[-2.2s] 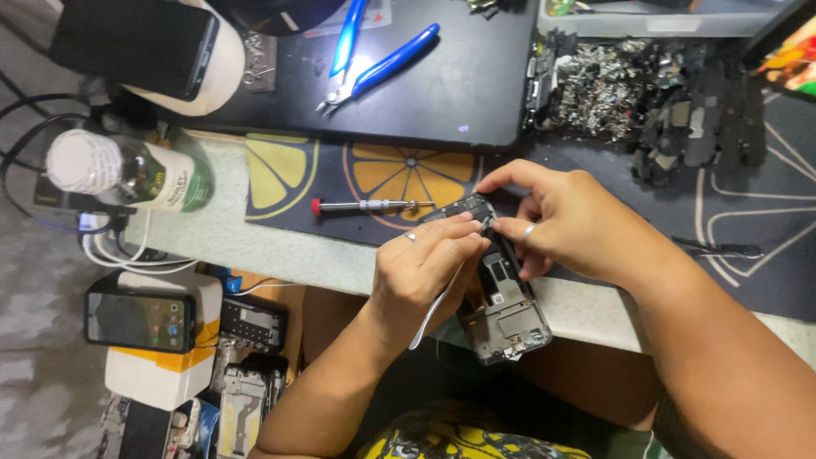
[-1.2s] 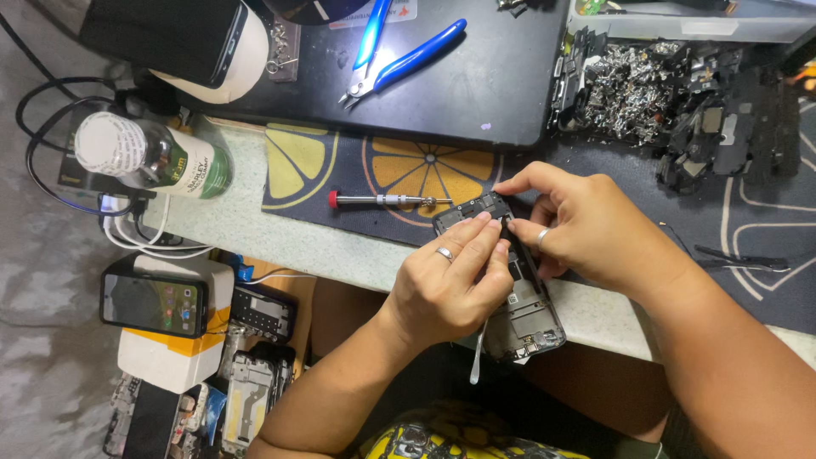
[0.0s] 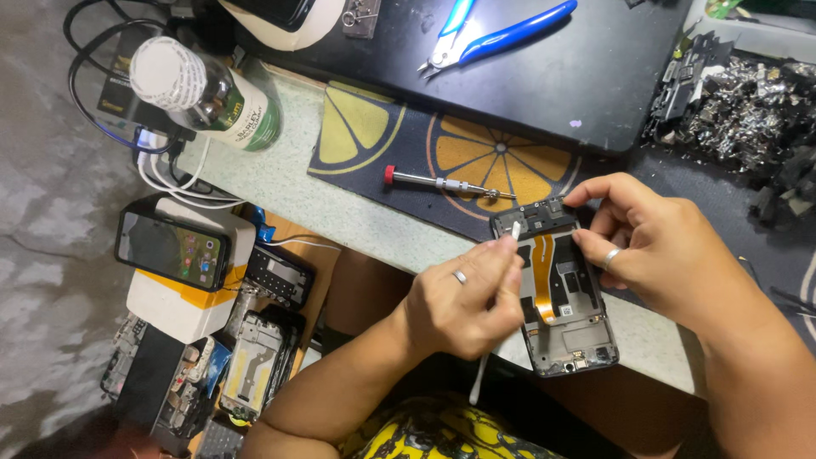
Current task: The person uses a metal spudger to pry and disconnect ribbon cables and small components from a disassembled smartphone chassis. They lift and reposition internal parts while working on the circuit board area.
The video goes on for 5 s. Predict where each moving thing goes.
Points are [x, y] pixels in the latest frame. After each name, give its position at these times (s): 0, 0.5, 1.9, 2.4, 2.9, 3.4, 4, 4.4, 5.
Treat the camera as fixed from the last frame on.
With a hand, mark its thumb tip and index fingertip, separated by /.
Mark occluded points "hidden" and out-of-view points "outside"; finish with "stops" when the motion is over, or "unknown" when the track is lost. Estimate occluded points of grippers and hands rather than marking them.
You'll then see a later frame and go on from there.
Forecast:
metal spudger: [493, 325] [495, 324] [491, 322] [493, 320] [509, 322] [511, 320] [508, 318] [511, 315] [454, 329]
orange ribbon cable: [543, 274] [541, 274] [542, 275] [540, 274] [535, 267] [536, 253] [536, 265] [537, 263] [538, 270]
left hand: [518, 272]/[504, 280] [517, 281]/[515, 272] [515, 277]/[508, 275] [514, 278]/[514, 265] [526, 264]/[521, 257] [534, 266]/[513, 273] [532, 264]/[519, 264] [537, 263]/[520, 267] [515, 285]/[502, 276]
right hand: [575, 242]/[568, 207] [577, 240]/[572, 209] [576, 226]/[548, 197] [575, 225]/[550, 197] [571, 229]/[549, 195] [553, 221]/[553, 194] [563, 220]/[550, 193] stops

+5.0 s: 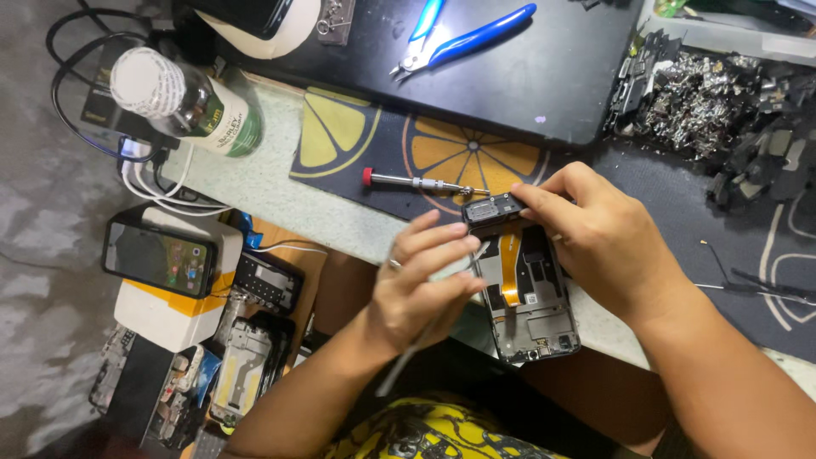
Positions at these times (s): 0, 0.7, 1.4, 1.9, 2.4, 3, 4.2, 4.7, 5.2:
metal spudger: [427, 329] [477, 244] [422, 205] [415, 198] [394, 193] [415, 140] [488, 295] [477, 294] [487, 294]
smartphone chassis: [524, 280] [530, 283] [533, 288] [531, 247] [553, 244] [555, 242] [562, 242] [559, 245] [568, 238]
black speaker module: [492, 209] [491, 204] [466, 183] [463, 160] [454, 153] [441, 147] stops
thin white antenna cable: hidden [451, 312] [461, 316] [484, 303] [507, 291] [525, 289] stops
orange ribbon cable: [510, 266] [508, 263] [508, 249] [515, 233] [534, 221] [541, 233] stops
left hand: [484, 282]/[471, 273] [479, 207]/[471, 197] [435, 172]/[433, 172] [429, 169]/[426, 177] [411, 166]/[415, 172] [397, 138]/[394, 115] [480, 258]/[496, 234] [477, 245]/[491, 234] [478, 248]/[502, 230]
right hand: [534, 217]/[518, 188] [522, 202]/[522, 186] [474, 294]/[530, 186] [506, 280]/[512, 203] [538, 230]/[551, 174] [574, 210]/[563, 197] [563, 227]/[552, 206] [558, 225]/[550, 209] [515, 231]/[516, 217]

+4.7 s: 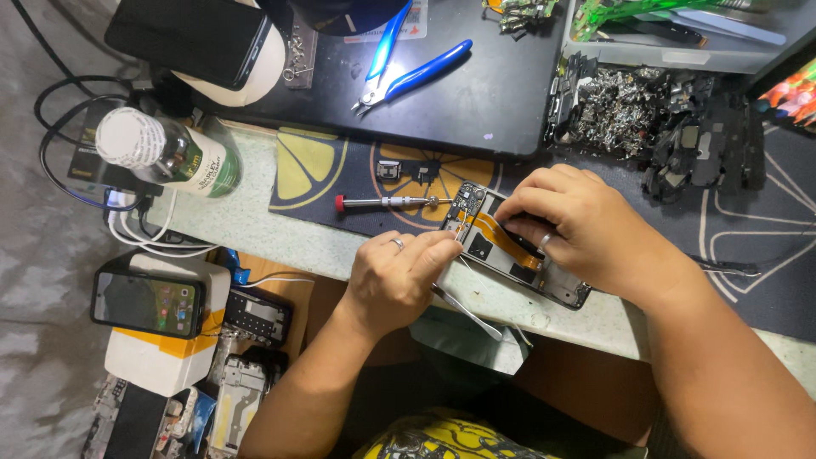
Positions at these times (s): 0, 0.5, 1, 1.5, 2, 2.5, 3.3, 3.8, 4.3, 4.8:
metal spudger: [446, 297] [455, 297] [456, 284] [455, 269] [454, 269] [452, 268] [460, 273] stops
smartphone chassis: [515, 247] [521, 240] [528, 234] [529, 234] [530, 235] [532, 235] [535, 248] [534, 248] [536, 246] [526, 248]
thin white antenna cable: [495, 291] [485, 289] [479, 266] [484, 255] [486, 252] [485, 253] [799, 283] [750, 217] [731, 234] [750, 237]
left hand: [443, 253]/[454, 242] [445, 256]/[463, 237] [452, 242]/[462, 221] [457, 232]/[458, 214] [454, 233]/[458, 215] [451, 236]/[459, 215] [460, 233]/[465, 220] [465, 234]/[468, 217] [461, 237]/[464, 219] [454, 243]/[461, 219]
right hand: [514, 231]/[504, 216] [475, 238]/[474, 225] [477, 234]/[476, 222] [485, 235]/[473, 219] [481, 227]/[472, 215] [483, 226]/[472, 211] [787, 232]/[796, 227] outside [779, 251]/[796, 232] [550, 280]/[521, 249]

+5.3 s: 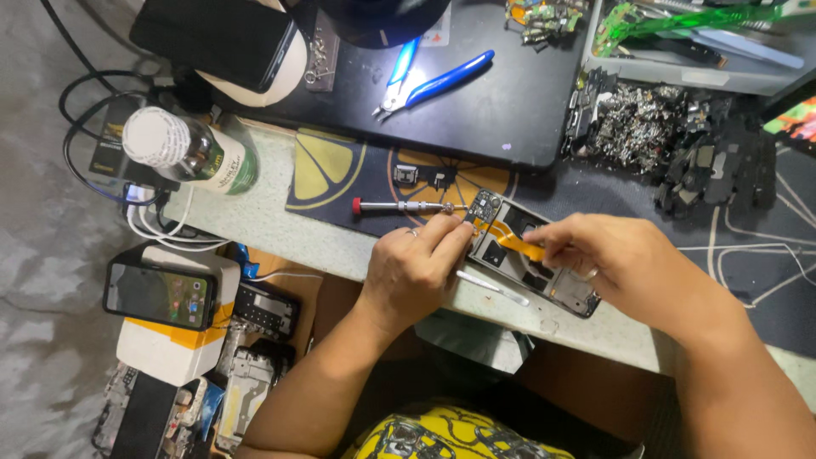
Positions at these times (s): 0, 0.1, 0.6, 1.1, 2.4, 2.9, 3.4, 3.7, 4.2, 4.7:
metal spudger: [467, 277] [466, 275] [464, 275] [464, 275] [466, 278] [386, 335] [416, 261] [406, 260] [416, 265] [419, 273]
orange ribbon cable: [518, 244] [518, 241] [514, 246] [503, 233] [513, 229] [508, 233] [506, 237] stops
left hand: [460, 245]/[466, 224] [461, 246]/[466, 225] [458, 244]/[464, 225] [461, 245]/[468, 224] [465, 242]/[468, 227] [432, 286]/[447, 232] [478, 233]/[475, 224] [446, 234]/[459, 225] [455, 252]/[451, 243] [458, 256]/[453, 244]
right hand: [573, 268]/[536, 234] [571, 262]/[538, 231] [563, 279]/[531, 249] [533, 279]/[515, 249] [518, 257]/[499, 236] [509, 251]/[493, 224] [511, 254]/[493, 232] [513, 253]/[503, 244] [516, 255]/[497, 243] [513, 256]/[496, 243]

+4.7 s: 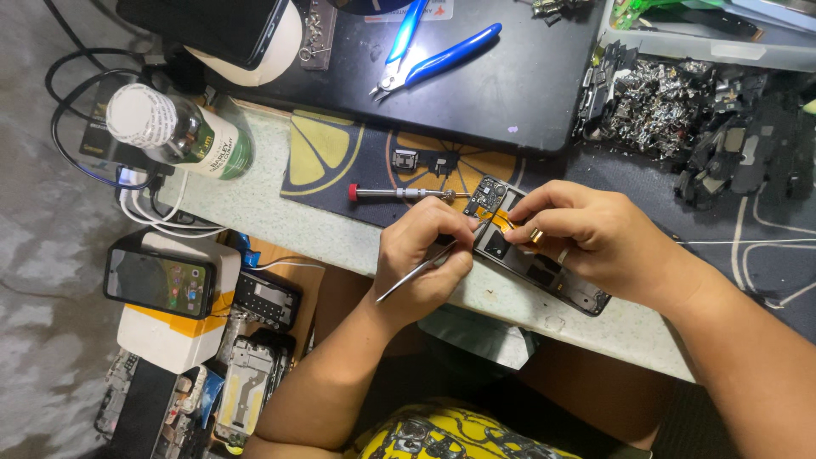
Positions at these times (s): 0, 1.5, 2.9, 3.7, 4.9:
metal spudger: [427, 264] [427, 228] [421, 220] stops
orange ribbon cable: [514, 226] [520, 228] [492, 214] stops
left hand: [469, 247]/[464, 234] [476, 219]/[461, 215] stops
right hand: [527, 248]/[509, 233] [526, 269]/[514, 241] [509, 227]/[498, 211] [500, 228]/[506, 219] [505, 232]/[505, 210]

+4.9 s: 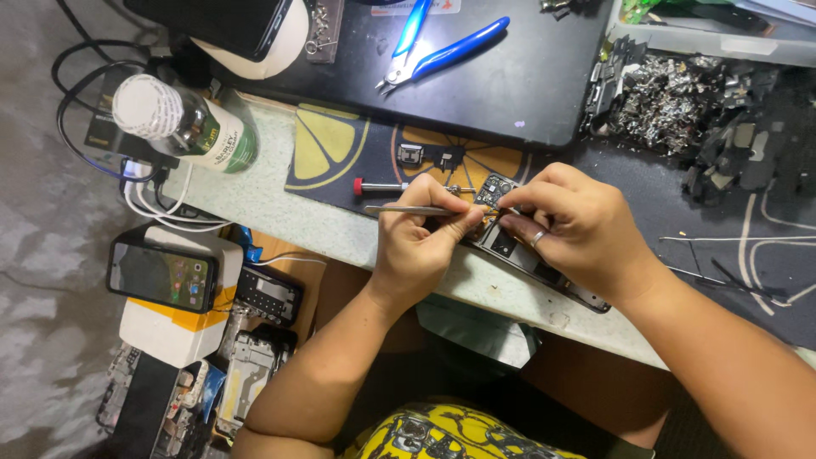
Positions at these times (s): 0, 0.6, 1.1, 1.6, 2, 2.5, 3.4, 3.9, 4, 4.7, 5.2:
metal spudger: [425, 210] [431, 212] [428, 200] [431, 203] [429, 203] [424, 200] [426, 200] [428, 200] [428, 201] [427, 199] [413, 198]
orange ribbon cable: [493, 213] [492, 213] [490, 214] [489, 216] [489, 216] [524, 235] stops
left hand: [479, 213]/[463, 213] [477, 210]/[462, 211] [475, 206]/[454, 205] [474, 210]/[450, 207] [470, 215]/[447, 211] [466, 211]/[445, 206] [466, 212]/[448, 204] [469, 214]/[450, 208] [470, 213]/[450, 208] [470, 214]/[450, 209] [460, 214]/[444, 202]
right hand: [507, 226]/[507, 204] [510, 223]/[501, 209] [509, 223]/[499, 212] [513, 224]/[500, 217] [518, 225]/[502, 217] [523, 212]/[520, 202] [542, 196]/[541, 187] [741, 252]/[740, 237] [738, 257]/[737, 250] [778, 276]/[764, 265] [590, 264]/[550, 230]

